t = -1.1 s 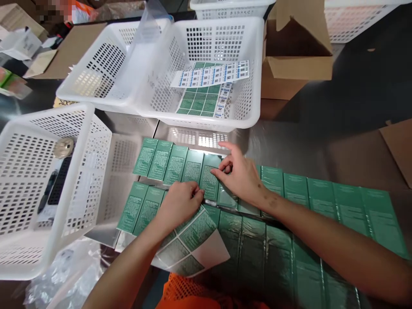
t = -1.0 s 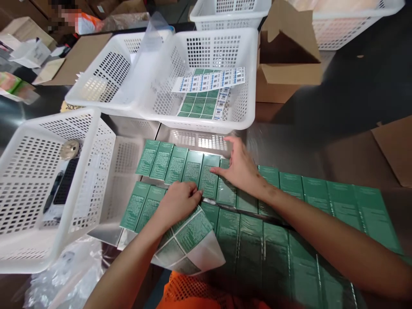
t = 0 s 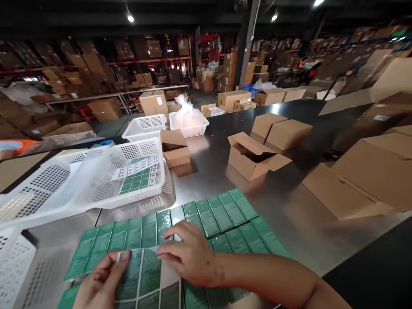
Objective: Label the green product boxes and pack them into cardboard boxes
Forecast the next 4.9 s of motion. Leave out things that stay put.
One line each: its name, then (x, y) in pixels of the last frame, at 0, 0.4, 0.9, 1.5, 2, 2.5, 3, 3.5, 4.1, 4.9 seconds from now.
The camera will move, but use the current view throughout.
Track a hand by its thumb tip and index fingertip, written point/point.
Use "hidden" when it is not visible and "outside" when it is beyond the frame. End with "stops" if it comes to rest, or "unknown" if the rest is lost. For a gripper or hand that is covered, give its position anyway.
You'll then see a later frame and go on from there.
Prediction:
sheet of green labels: (148, 282) outside outside (160, 302) outside (146, 306) (147, 306) outside (138, 307) (172, 307)
green label sticker: (150, 271) outside (158, 228) (162, 231) stops
green label sticker: hidden hidden hidden hidden hidden hidden (139, 272) (133, 277) outside (178, 228)
right hand: (159, 259)/(158, 255) outside (160, 214)/(163, 216) (164, 218)/(165, 219) (167, 218)/(167, 204) (152, 267)/(149, 243) (150, 259)/(148, 238) (145, 259)/(146, 254) (173, 301)/(174, 306) (176, 214)/(178, 215)

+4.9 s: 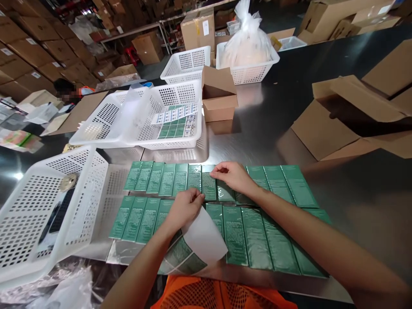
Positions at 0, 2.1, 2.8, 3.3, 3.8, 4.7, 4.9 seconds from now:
sheet of green labels: (194, 245) (202, 233) (203, 249) (204, 250) (172, 252) (208, 256) (208, 255)
green label sticker: hidden (235, 230) (228, 239) (232, 238) (232, 200) (227, 186) (227, 186)
green label sticker: hidden (207, 215) (206, 228) (207, 225) (215, 226) (223, 226) (223, 226)
left hand: (202, 194)/(198, 204) (182, 212)/(165, 173) (187, 212)/(188, 201) (184, 205)/(181, 202) (191, 179)/(192, 195) (219, 194)/(216, 203) (219, 194)/(216, 203)
right hand: (210, 174)/(211, 175) (224, 215)/(235, 185) (231, 218)/(228, 203) (238, 218)/(238, 219) (237, 186)/(241, 187) (226, 174)/(228, 175) (226, 174)/(228, 175)

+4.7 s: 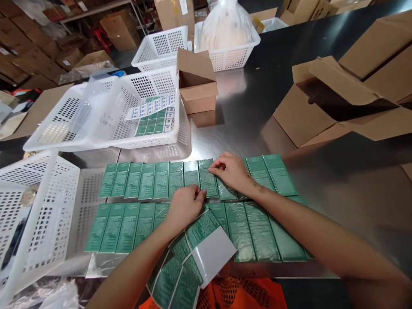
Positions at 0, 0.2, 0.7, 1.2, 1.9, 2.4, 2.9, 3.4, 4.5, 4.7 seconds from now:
sheet of green labels: (192, 257) (191, 257) (183, 259) (191, 265) (198, 269) (209, 262) (209, 261) (203, 270) (200, 256) outside
green label sticker: (206, 225) (206, 224) (197, 226) (201, 238) (239, 194) (232, 186) (231, 186) (212, 195) stops
left hand: (203, 191)/(199, 201) (202, 191)/(200, 200) (197, 189)/(194, 196) (177, 180)/(178, 173) (220, 190)/(219, 195) (221, 192)/(219, 204) (221, 193)/(219, 203) (216, 190)/(213, 195) (180, 200)/(177, 181) (174, 192)/(177, 194)
right hand: (209, 169)/(210, 170) (209, 170)/(211, 170) (210, 165)/(214, 155) (213, 203)/(212, 198) (236, 167)/(236, 166) (227, 168)/(227, 169) (226, 169)/(228, 172) (220, 165)/(230, 150) outside outside

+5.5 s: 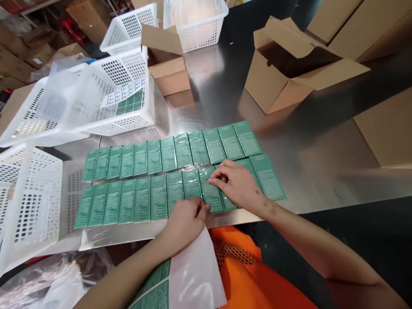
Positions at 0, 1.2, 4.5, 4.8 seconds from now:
sheet of green labels: (183, 279) (193, 182) (103, 279) (164, 274)
green label sticker: (211, 196) hidden (179, 193) (179, 193)
green label sticker: hidden hidden (191, 187) (189, 202)
left hand: (207, 205)/(204, 218) (174, 110)/(173, 115) (141, 203)/(143, 216) (192, 206)/(188, 219)
right hand: (211, 179)/(213, 181) (198, 191)/(221, 157) (214, 170)/(216, 171) (199, 182)/(199, 184)

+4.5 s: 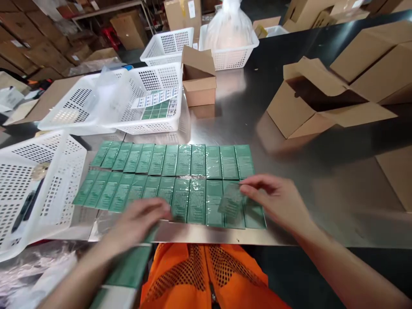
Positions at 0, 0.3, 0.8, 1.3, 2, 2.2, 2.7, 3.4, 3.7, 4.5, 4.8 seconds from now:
sheet of green labels: (126, 275) (178, 283) (181, 287) (173, 289) (197, 217) (166, 265) (198, 284) (193, 285) (217, 228) (213, 199) (175, 225)
green label sticker: (231, 201) (221, 216) (219, 211) (227, 209) stops
green label sticker: hidden hidden hidden hidden (192, 261) (244, 233) (235, 211) stops
green label sticker: hidden hidden hidden hidden hidden hidden hidden hidden hidden (199, 229) (240, 168)
left hand: (165, 206)/(162, 219) (209, 217)/(203, 229) (208, 216)/(202, 229) (205, 217)/(198, 225) (181, 164)/(181, 162) (196, 170)/(207, 187) (227, 218)/(221, 232) (225, 216)/(217, 228) (201, 162)/(201, 171) (204, 171)/(201, 169) (201, 169)/(201, 171)
right hand: (241, 187)/(241, 187) (220, 194)/(219, 196) (217, 192)/(216, 196) (220, 190)/(224, 164) (216, 260)/(208, 272) (256, 218)/(258, 219) (237, 196)/(238, 198) (241, 188)/(247, 178) (222, 220)/(230, 191) (218, 244)/(209, 248) (248, 158)/(250, 160)

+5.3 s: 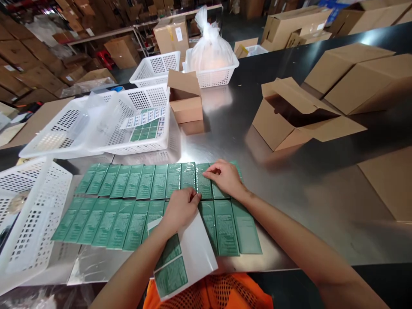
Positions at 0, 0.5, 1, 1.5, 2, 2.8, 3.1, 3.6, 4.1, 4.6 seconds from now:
sheet of green labels: (183, 253) (185, 251) (195, 233) (195, 211) (195, 188) (198, 236) (197, 242) (176, 273) (195, 266) (199, 262)
green label sticker: (204, 185) (205, 182) (215, 184) stops
green label sticker: hidden hidden hidden hidden (216, 182) (222, 194) (218, 228) (218, 187) stops
right hand: (204, 173)/(206, 173) (202, 173)/(205, 175) (204, 176)/(207, 153) unknown

